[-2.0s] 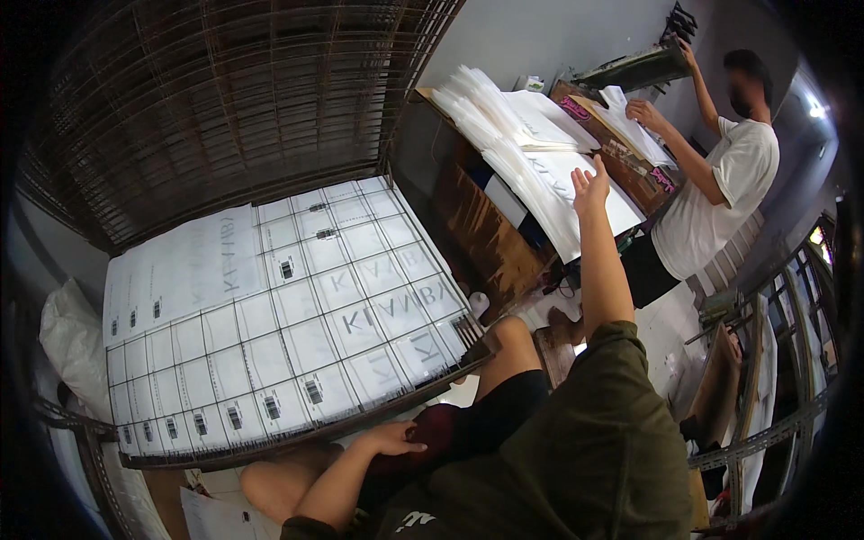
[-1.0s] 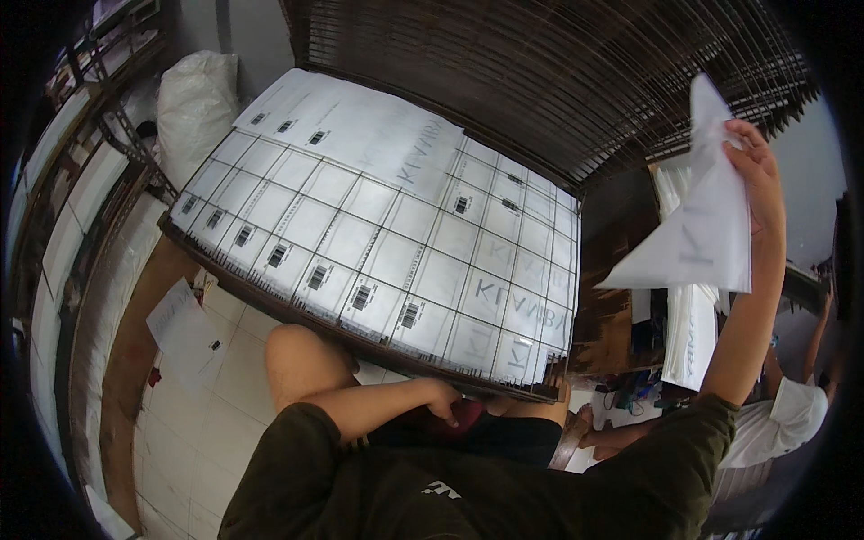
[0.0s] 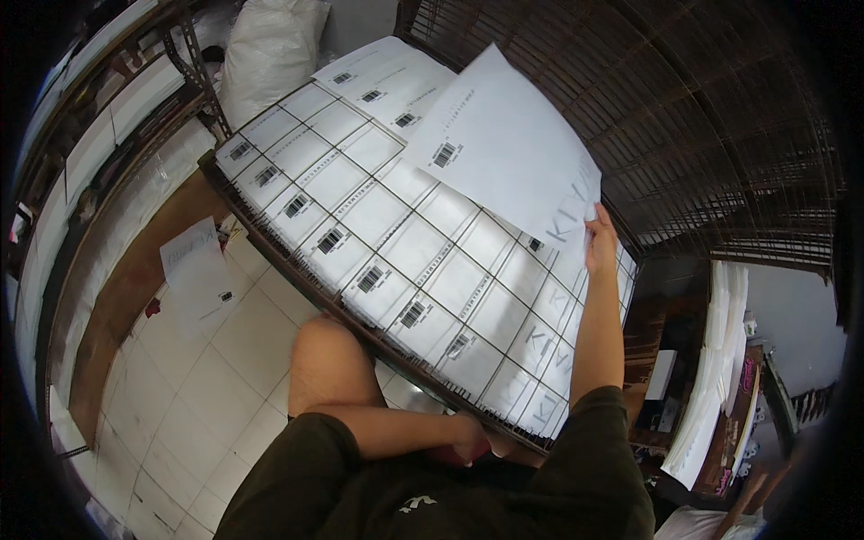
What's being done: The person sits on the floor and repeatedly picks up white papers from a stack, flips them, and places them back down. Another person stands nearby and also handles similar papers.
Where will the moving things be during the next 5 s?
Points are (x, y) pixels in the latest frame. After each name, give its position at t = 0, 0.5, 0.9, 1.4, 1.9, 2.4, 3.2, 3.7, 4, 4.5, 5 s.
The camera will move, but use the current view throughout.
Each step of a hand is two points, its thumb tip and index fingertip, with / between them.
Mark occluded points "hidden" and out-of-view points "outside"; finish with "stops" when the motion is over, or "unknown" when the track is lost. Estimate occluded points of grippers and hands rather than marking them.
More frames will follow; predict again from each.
white printed KLAMBY sheet: (506, 148) (503, 165) stops
white printed KLAMBY sheet: hidden hidden hidden hidden hidden (781, 457) (781, 457) (781, 457) (765, 420) (746, 390) (589, 270)
left hand: (465, 467)/(473, 446) (467, 467)/(469, 447) (465, 468)/(473, 447) (462, 466)/(477, 445) (448, 454)/(452, 434) (447, 451)/(454, 428) (447, 450)/(450, 417) (447, 445)/(450, 413) (454, 450)/(457, 417) (456, 452)/(460, 422) (454, 458)/(464, 436)
right hand: (588, 224)/(594, 203) (559, 220)/(572, 206) (560, 219)/(574, 206) (588, 341)/(603, 328) (581, 399)/(607, 392) (612, 406)/(629, 398) (743, 417)/(730, 424) (748, 413)/(730, 415) (755, 391)/(761, 407) (762, 292)/(764, 260) (722, 254)/(709, 194)

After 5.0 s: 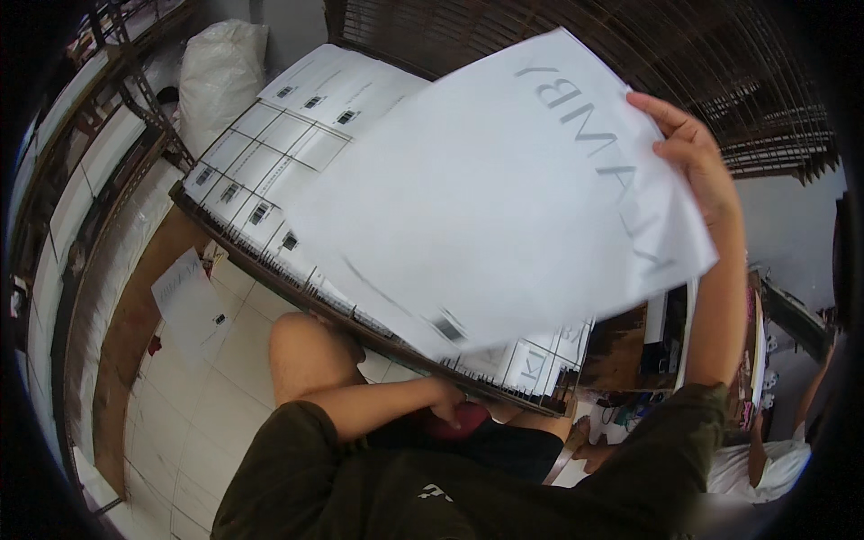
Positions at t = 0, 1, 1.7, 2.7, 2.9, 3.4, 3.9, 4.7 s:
white printed KLAMBY sheet: (499, 196) (486, 163) (441, 133) stops
white printed KLAMBY sheet: hidden hidden hidden (792, 378) (792, 378) (792, 378) (766, 337) (624, 248)
left hand: (454, 431)/(462, 409) (462, 434)/(485, 420) (460, 437)/(468, 416) (445, 419)/(449, 388) (444, 418)/(448, 388) (445, 418)/(445, 386) (447, 421)/(450, 390) (450, 421)/(464, 398)
right hand: (666, 164)/(636, 109) (552, 204)/(559, 184) (560, 241)/(572, 218) (559, 389)/(582, 373) (582, 390)/(604, 377) (749, 345)/(734, 353) (774, 302)/(787, 320) (717, 212)/(692, 146)

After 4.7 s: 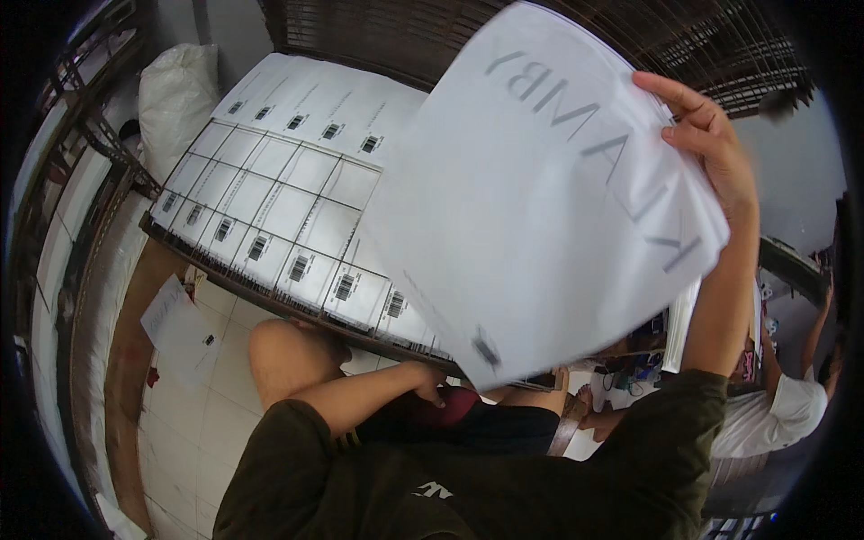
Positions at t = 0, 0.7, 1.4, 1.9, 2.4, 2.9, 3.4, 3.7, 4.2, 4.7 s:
white printed KLAMBY sheet: (540, 202) (477, 173) (470, 168) (477, 161) stops
white printed KLAMBY sheet: hidden hidden hidden hidden hidden hidden (777, 331) (777, 331) (777, 331) (734, 309)
left hand: (440, 408)/(451, 383) (443, 415)/(449, 390) (442, 419)/(449, 392) (440, 415)/(440, 389) (432, 406)/(437, 377) stops
right hand: (673, 153)/(633, 86) (545, 205)/(549, 184) (541, 198)/(549, 177) (563, 310)/(577, 291) (553, 342)/(571, 326) (552, 342)/(568, 328) (558, 343)/(577, 329) (582, 352)/(602, 331) (751, 333)/(733, 321) (723, 267)/(733, 279)

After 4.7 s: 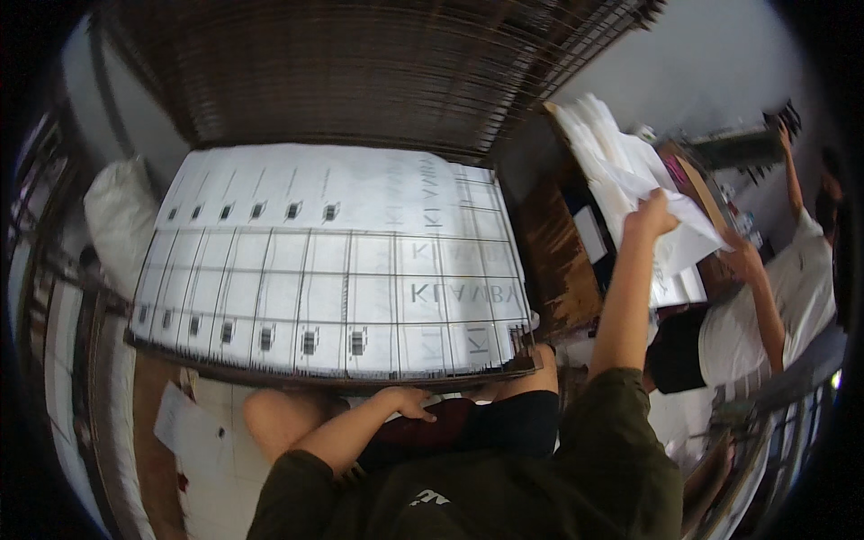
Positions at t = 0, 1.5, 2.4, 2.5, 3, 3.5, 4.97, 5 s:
white printed KLAMBY sheet: (675, 223) (418, 178) (425, 194) stops
left hand: (434, 423)/(426, 396) (443, 427)/(437, 401) (442, 431)/(439, 417) (439, 430)/(439, 417) (437, 425)/(433, 399) (432, 450)/(432, 420) (440, 433)/(422, 414) (439, 433)/(422, 414)
right hand: (652, 189)/(668, 196) (510, 201)/(503, 177) (499, 204)/(498, 185) (496, 206)/(499, 184) (542, 351)/(549, 332) (525, 328)/(540, 307) (531, 316)/(534, 307) (531, 317)/(533, 309)

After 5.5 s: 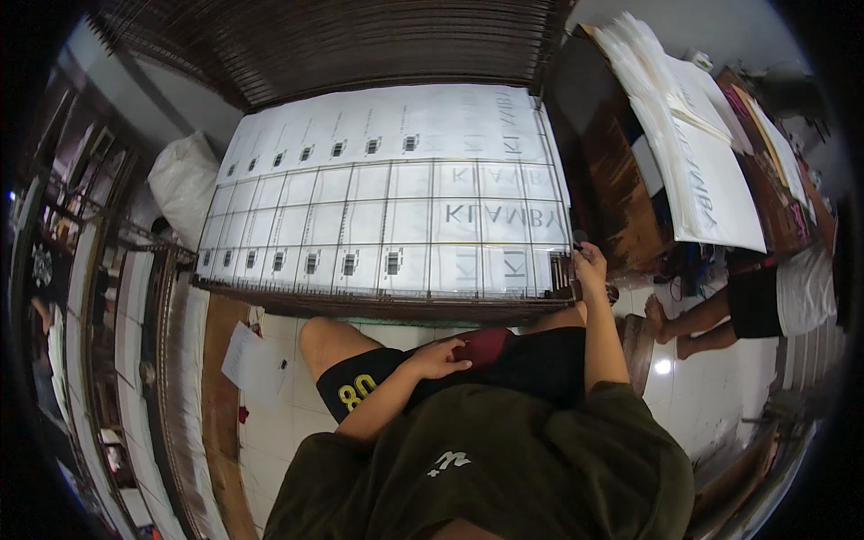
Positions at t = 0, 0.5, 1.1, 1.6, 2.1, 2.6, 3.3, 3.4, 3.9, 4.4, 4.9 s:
right hand: (576, 251)/(580, 243) (575, 254)/(581, 247) (568, 241)/(573, 239) (574, 239)/(579, 236) (575, 242)/(586, 234) (559, 261)/(565, 257) (557, 259)/(559, 258) stops

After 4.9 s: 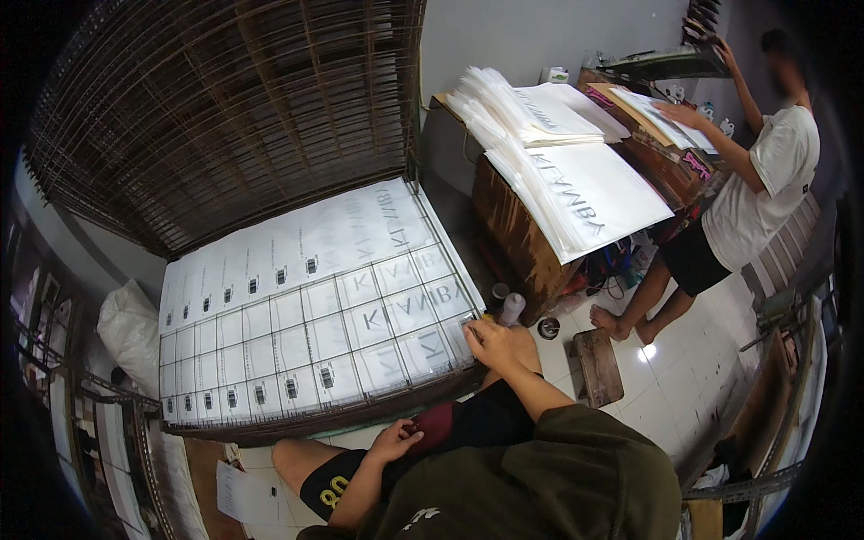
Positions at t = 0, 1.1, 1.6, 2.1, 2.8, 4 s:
white printed KLAMBY sheet: (668, 120) (580, 134) (441, 117) (142, 388) (146, 381) (189, 384)
left hand: (422, 435)/(410, 424) (425, 429)/(412, 418) (444, 439)/(430, 421) (452, 436)/(443, 420) (472, 416)/(467, 399) (477, 408)/(474, 387)
right hand: (468, 329)/(469, 325) (578, 122)/(584, 131) (411, 67)/(409, 36) (123, 309)/(118, 329) (188, 354)/(181, 325) (241, 364)/(235, 338)

